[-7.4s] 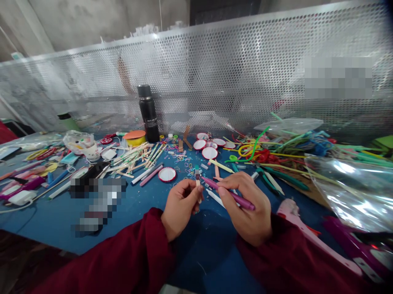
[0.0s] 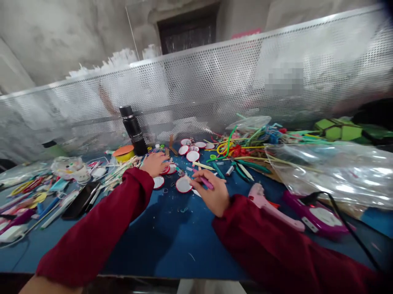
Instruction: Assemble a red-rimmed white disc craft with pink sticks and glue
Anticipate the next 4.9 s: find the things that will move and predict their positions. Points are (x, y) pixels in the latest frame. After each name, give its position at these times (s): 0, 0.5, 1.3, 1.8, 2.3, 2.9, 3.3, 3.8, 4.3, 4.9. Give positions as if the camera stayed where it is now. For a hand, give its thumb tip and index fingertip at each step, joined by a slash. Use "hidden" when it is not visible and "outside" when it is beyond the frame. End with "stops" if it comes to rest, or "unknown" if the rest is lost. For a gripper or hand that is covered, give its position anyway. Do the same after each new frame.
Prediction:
pink-purple marker pen: (203, 180) (199, 181) (201, 179) (201, 180) (206, 189) (202, 190) stops
wooden craft stick with colored tip: (191, 180) (186, 180) (185, 183) (183, 187) (184, 191) stops
right hand: (193, 182)/(194, 178) (193, 180)/(192, 177) (196, 178)/(196, 181) (197, 179)/(197, 182) (201, 188)/(200, 187) (199, 189)/(198, 190) (199, 187)/(197, 189) (198, 188)/(197, 190) stops

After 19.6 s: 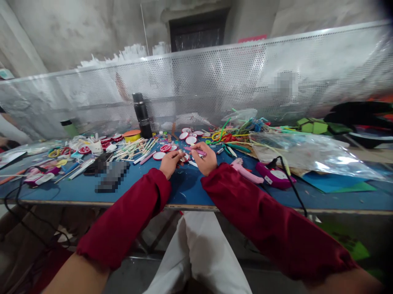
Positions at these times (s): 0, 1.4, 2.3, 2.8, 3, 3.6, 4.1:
wooden craft stick with colored tip: (181, 153) (178, 148) (170, 141) (166, 140) (166, 139) (166, 138) (178, 143)
left hand: (185, 153)/(186, 156) (181, 153)/(181, 160) (172, 145)/(174, 149) (170, 141)/(171, 146) (170, 142)/(171, 146) (168, 141)/(170, 146) (180, 146)/(178, 152)
right hand: (193, 150)/(192, 150) (194, 148)/(189, 151) (189, 154)/(191, 152) (184, 153)/(185, 152) (186, 156)/(186, 155) (186, 165)/(186, 162) (180, 147)/(179, 148)

